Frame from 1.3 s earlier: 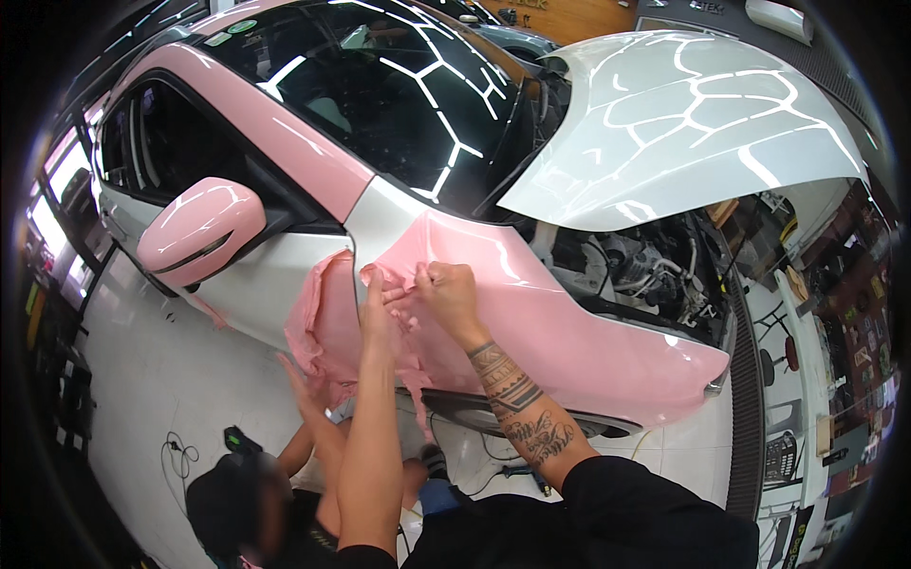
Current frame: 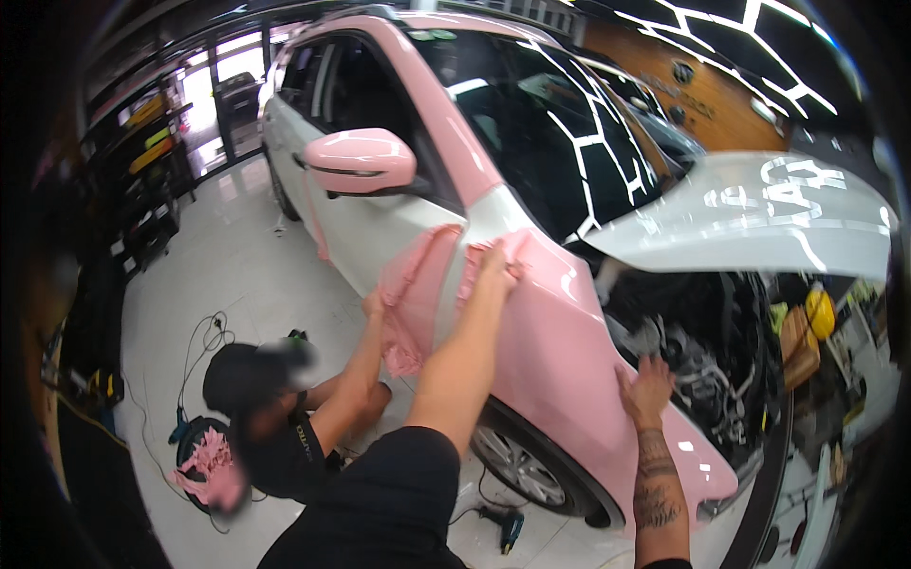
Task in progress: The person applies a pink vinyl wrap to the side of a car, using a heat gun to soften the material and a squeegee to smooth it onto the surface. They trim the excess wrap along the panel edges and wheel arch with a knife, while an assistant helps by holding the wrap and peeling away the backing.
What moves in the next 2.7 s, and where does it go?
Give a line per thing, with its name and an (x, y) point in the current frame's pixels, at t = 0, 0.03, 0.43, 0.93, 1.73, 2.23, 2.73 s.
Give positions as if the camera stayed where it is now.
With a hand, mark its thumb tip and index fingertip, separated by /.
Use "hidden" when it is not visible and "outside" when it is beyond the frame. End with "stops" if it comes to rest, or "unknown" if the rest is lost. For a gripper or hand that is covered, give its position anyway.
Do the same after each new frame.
pink vinyl wrap sheet: (501, 270) (494, 267) (507, 294) (521, 292) (512, 245) (527, 267) (528, 277)
left hand: (506, 238)/(512, 241) (497, 236)/(502, 238) (509, 269)/(509, 279) (531, 324)/(493, 280) (523, 231)/(502, 217) (551, 252)/(531, 231) (545, 257)/(539, 247)
right hand: (620, 373)/(646, 359) (614, 369)/(639, 357) (626, 370)/(648, 365) (645, 389)/(667, 371) (652, 388)/(665, 383) stops

